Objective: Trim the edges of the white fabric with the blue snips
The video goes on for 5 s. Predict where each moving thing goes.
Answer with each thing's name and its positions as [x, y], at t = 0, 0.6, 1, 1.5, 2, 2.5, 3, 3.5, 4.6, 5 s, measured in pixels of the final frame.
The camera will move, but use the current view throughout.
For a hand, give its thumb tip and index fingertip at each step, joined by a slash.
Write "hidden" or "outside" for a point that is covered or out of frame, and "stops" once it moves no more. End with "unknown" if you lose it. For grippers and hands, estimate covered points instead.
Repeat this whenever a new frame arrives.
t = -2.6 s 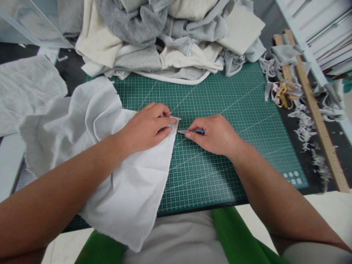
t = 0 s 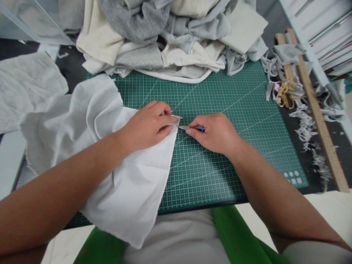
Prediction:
blue snips: [192, 128] [192, 128] [191, 128] [193, 128] [191, 135] [191, 135] [190, 135] [190, 136] [191, 137] [194, 135]
right hand: [186, 129]/[189, 130] [187, 130]/[189, 130] [186, 129]/[188, 130] [187, 129]/[190, 131] [185, 139]/[189, 138] [185, 138]/[189, 138] [186, 136]/[189, 138] [185, 136]/[190, 139] [185, 141]/[189, 140] [187, 139]/[191, 138]

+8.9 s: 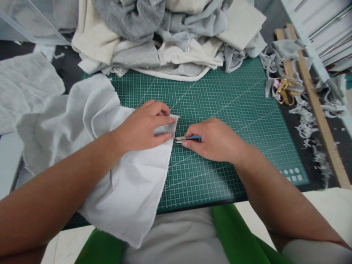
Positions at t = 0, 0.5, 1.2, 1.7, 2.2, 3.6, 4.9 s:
blue snips: [188, 139] [187, 140] [187, 139] [187, 139] [186, 139] [191, 130] [191, 121]
white fabric piece: [101, 153] [101, 153] [101, 154] [101, 154] [101, 154] [99, 155] [106, 142]
left hand: [170, 132]/[175, 123] [171, 132]/[176, 122] [170, 132]/[175, 122] [170, 135]/[175, 123] [171, 135]/[175, 124] [156, 151]/[166, 133] [173, 129]/[174, 115]
right hand: [183, 141]/[187, 141] [183, 142]/[187, 142] [182, 140]/[187, 142] [183, 141]/[187, 142] [182, 140]/[186, 141] [185, 132]/[189, 135] [187, 124]/[186, 121]

